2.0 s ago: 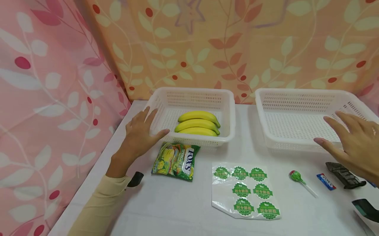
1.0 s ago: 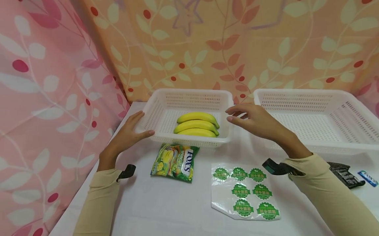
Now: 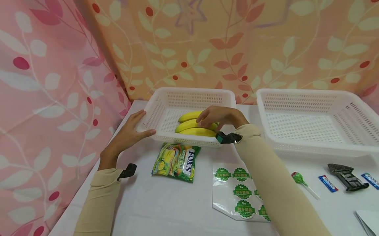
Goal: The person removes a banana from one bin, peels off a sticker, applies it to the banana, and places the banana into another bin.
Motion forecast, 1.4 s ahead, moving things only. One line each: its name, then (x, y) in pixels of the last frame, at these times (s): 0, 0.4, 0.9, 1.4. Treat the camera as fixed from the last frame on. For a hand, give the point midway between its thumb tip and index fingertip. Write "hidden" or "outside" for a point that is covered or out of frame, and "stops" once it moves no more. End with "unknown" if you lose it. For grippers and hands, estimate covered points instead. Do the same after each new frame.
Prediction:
yellow banana: (198, 132) (198, 132) (198, 130) (202, 117)
right hand: (197, 125) (199, 129) (200, 130) (207, 117)

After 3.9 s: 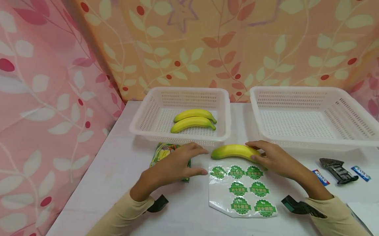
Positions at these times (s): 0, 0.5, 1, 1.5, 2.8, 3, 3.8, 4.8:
sheet of green stickers: (242, 189) (242, 189) (242, 193) (240, 196) (240, 193) (240, 194) (243, 194) (241, 199)
round green sticker: (218, 173) (218, 173) (220, 176) (219, 176) (222, 167) (223, 168) (222, 167) (226, 164)
round green sticker: (236, 172) (236, 172) (237, 175) (236, 177) (239, 173) (239, 173) (243, 172) (240, 181)
left hand: (207, 164) (225, 178) (225, 180) (221, 181) (225, 173) (226, 173) (227, 174) (224, 162)
right hand: (247, 152) (248, 153) (249, 154) (242, 157) (223, 176) (224, 175) (228, 175) (230, 173)

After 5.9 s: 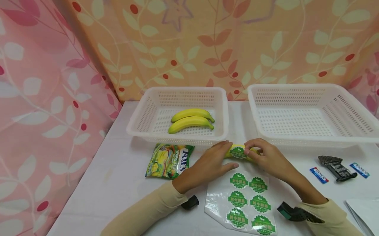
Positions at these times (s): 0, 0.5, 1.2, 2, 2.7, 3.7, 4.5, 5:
yellow banana: (238, 151) (240, 155) (240, 154) (240, 156) (253, 158) (305, 147) (306, 128) (299, 108)
round green sticker: (238, 153) (238, 154) (238, 154) (238, 155) (249, 157) (305, 146) (307, 127) (298, 106)
left hand: (236, 155) (238, 153) (237, 154) (236, 157) (240, 151) (265, 135) (265, 127) (265, 127)
right hand: (243, 152) (244, 152) (239, 156) (240, 157) (256, 161) (312, 148) (313, 129) (305, 110)

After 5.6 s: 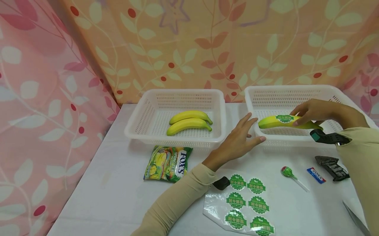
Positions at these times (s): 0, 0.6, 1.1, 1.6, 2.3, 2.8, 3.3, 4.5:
yellow banana: (288, 121) (286, 132) stops
round green sticker: (285, 119) (283, 130) stops
left hand: (262, 128) (262, 128) (262, 128) (262, 129) (261, 136) (187, 130) (144, 123) (136, 125)
right hand: (293, 122) (293, 131) (290, 127) (281, 133) (272, 139) (272, 139) (273, 139) (214, 113)

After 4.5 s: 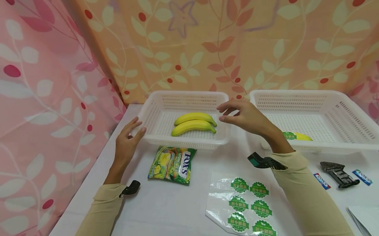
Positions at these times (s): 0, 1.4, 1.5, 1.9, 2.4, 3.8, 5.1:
yellow banana: (194, 125) (193, 126) (192, 126) (191, 130) (190, 129) (234, 137) (242, 158)
left hand: (142, 125) (142, 125) (142, 125) (142, 125) (142, 125) (142, 125) (178, 138)
right hand: (218, 115) (196, 121) (196, 122) (197, 129) (196, 129) (246, 142) (251, 159)

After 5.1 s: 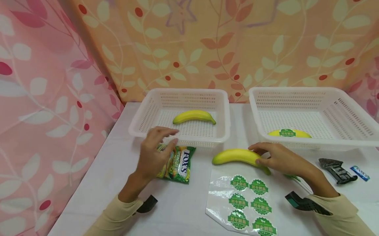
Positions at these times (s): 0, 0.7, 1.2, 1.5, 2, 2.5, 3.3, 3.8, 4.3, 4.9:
round green sticker: (239, 183) (239, 183) (239, 183) (237, 182) (237, 181) (238, 177) (240, 165) (235, 164) (238, 160) (240, 155)
left hand: (177, 137) (237, 183) (235, 182) (234, 182) (234, 178) (233, 174) (241, 170) (231, 157) (232, 159) (237, 156)
right hand: (250, 157) (249, 157) (249, 157) (250, 157) (239, 183) (239, 183) (248, 167) (241, 171) (245, 161) (245, 154)

